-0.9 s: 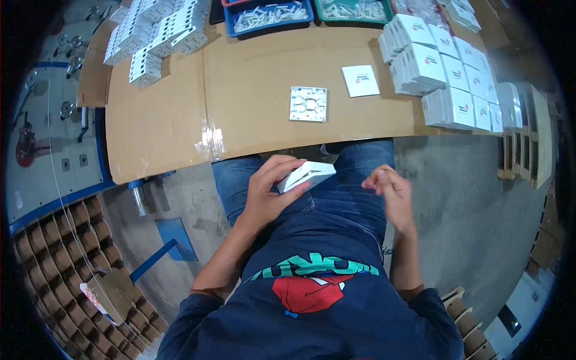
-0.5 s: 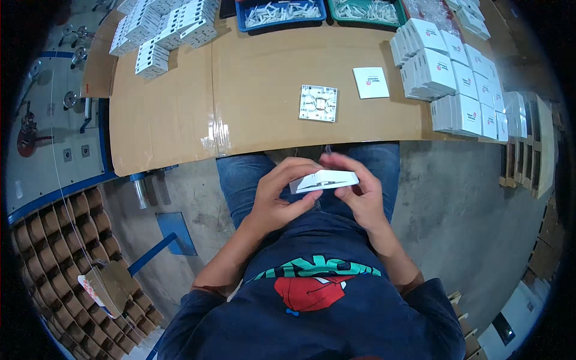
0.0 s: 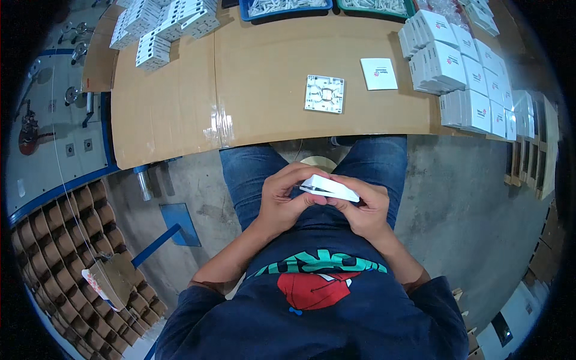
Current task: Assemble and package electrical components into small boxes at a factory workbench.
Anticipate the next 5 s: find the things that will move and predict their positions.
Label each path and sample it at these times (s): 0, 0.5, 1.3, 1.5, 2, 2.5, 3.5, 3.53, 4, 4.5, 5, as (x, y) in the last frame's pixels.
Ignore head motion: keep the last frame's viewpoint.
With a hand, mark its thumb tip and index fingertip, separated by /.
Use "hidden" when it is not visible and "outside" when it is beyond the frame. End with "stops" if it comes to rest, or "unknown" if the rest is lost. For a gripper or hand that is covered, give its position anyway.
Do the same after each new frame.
white square plastic box with logo: (329, 188) (325, 194) (321, 197) (321, 199) (318, 195) (333, 200) (386, 152) (392, 151) (428, 116) (425, 107) (425, 107)
white square electrical box base: (324, 94) (324, 94) (324, 94) (324, 94) (324, 94) (324, 94) (324, 94) (324, 94) (326, 94) (320, 94) (293, 114)
white square lid with logo: (379, 74) (379, 74) (379, 74) (379, 74) (379, 74) (379, 74) (379, 74) (379, 74) (379, 74) (379, 74) (363, 80)
left hand: (325, 200)/(323, 174) (322, 200)/(322, 181) (318, 168)/(340, 172) (321, 173)/(339, 180) (308, 166)/(340, 174) (336, 217)/(341, 198) (375, 154)/(375, 144) (380, 154)/(377, 143) (332, 111)/(309, 83) (331, 116)/(298, 77) (302, 138)/(273, 103)
right hand: (329, 200)/(333, 177) (327, 205)/(330, 185) (321, 204)/(331, 177) (321, 206)/(332, 182) (324, 204)/(332, 176) (333, 211)/(329, 190) (381, 167)/(377, 154) (389, 163)/(385, 151) (430, 124)/(431, 125) (398, 112)/(396, 112) (364, 87)/(369, 65)

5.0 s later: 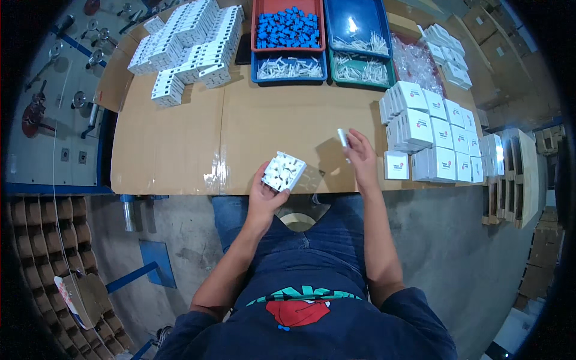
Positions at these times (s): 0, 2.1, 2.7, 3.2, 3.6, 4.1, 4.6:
white square electrical box base: (284, 172) (283, 175) (318, 195) (322, 195) (320, 199) (296, 182) (331, 182)
white square lid with logo: (344, 144) (294, 178) (325, 199) (328, 199) (325, 203) (289, 179) (330, 183)
left hand: (289, 193)/(267, 161) (275, 183)/(281, 155) (319, 212)/(318, 182) (323, 211)/(318, 187) (324, 212)/(318, 189) (275, 177)/(289, 172) (312, 178)/(323, 175)
right hand: (345, 151)/(350, 131) (286, 201)/(292, 161) (363, 152)/(330, 175) (364, 157)/(329, 179) (367, 156)/(331, 184) (351, 164)/(344, 187) (334, 194)/(334, 185)

